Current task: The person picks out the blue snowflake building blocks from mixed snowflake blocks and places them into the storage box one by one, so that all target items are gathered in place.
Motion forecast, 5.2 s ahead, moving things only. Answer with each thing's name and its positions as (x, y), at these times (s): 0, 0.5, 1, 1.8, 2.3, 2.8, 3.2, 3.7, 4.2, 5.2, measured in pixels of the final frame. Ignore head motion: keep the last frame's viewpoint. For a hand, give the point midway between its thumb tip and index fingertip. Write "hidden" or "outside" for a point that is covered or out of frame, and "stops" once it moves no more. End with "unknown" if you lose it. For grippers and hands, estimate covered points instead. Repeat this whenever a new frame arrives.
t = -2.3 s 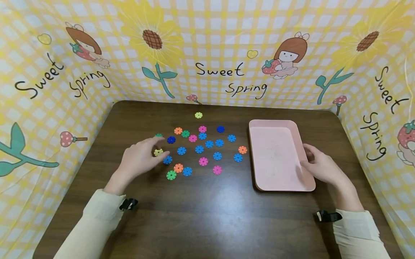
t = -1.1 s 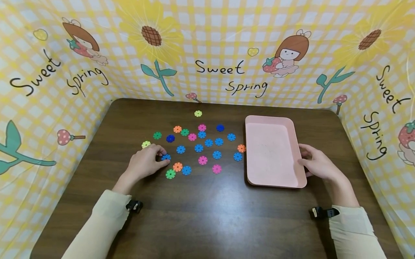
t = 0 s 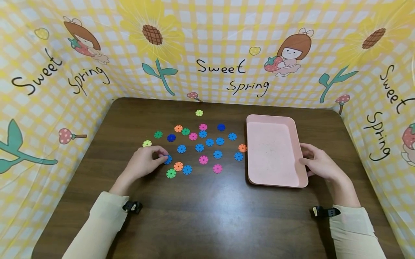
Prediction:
blue snowflake block: (168, 160) (189, 153) (221, 151) (259, 162) (261, 169) stops
left hand: (162, 157) (182, 150) (213, 148) (252, 158) (255, 166) (255, 163) (242, 160) (208, 161) (185, 165) (184, 169)

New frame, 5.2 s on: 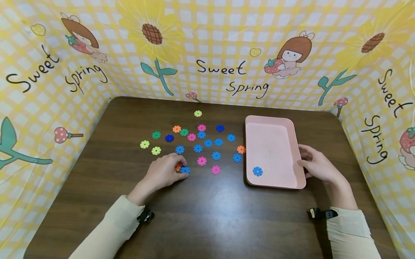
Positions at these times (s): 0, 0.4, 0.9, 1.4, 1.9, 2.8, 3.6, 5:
blue snowflake block: (185, 170) (187, 168) (201, 159) (233, 152) (256, 157) (257, 160) stops
left hand: (182, 171) (184, 169) (197, 160) (228, 153) (250, 156) (253, 157) (235, 148) (232, 159)

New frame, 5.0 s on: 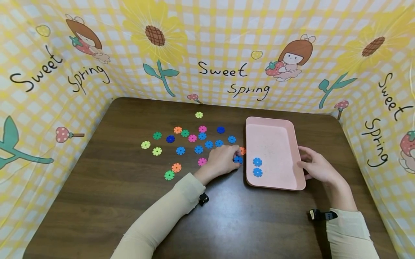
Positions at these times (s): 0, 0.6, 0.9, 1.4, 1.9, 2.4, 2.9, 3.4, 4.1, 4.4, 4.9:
blue snowflake block: (238, 159) (238, 156) (240, 150) (253, 145) (258, 149) (257, 151) stops
left hand: (233, 160) (234, 157) (236, 150) (248, 144) (253, 149) (253, 149) (250, 144) (227, 144) (182, 143) (176, 149) (176, 150)

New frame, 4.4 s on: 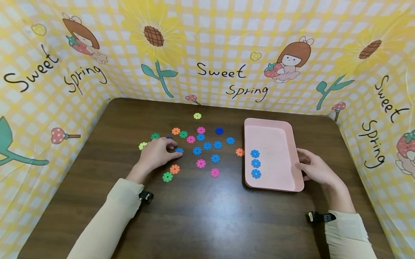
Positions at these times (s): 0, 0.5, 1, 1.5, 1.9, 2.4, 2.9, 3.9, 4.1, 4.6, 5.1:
blue snowflake block: (179, 151) (179, 150) (179, 149) (192, 142) (217, 139) (248, 140) (255, 143) (256, 146) stops
left hand: (174, 150) (174, 152) (175, 149) (187, 142) (211, 140) (242, 140) (250, 142) (247, 142) (234, 141) (202, 141) (193, 150)

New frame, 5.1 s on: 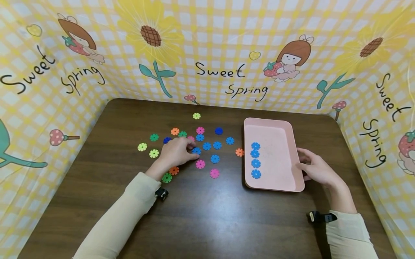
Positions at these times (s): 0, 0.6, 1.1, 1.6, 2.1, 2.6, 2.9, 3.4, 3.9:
blue snowflake block: (196, 151) (198, 152) (199, 152) (206, 149) (228, 139) (252, 134) (256, 135) (257, 137) (256, 139)
left hand: (192, 151) (191, 153) (192, 152) (198, 147) (222, 138) (244, 132) (249, 132) (249, 133) (246, 131)

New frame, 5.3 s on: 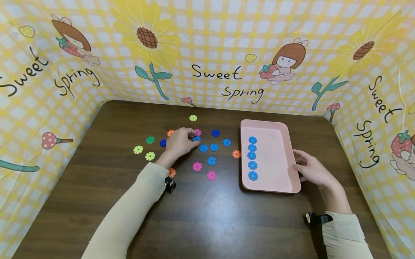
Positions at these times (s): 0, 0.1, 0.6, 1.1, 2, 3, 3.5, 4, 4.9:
blue snowflake block: (196, 139) (197, 139) (197, 139) (198, 139) (196, 139) (199, 138) (216, 138) (257, 157) (270, 174)
left hand: (192, 138) (192, 138) (192, 138) (194, 138) (191, 139) (193, 139) (210, 138) (251, 157) (264, 173)

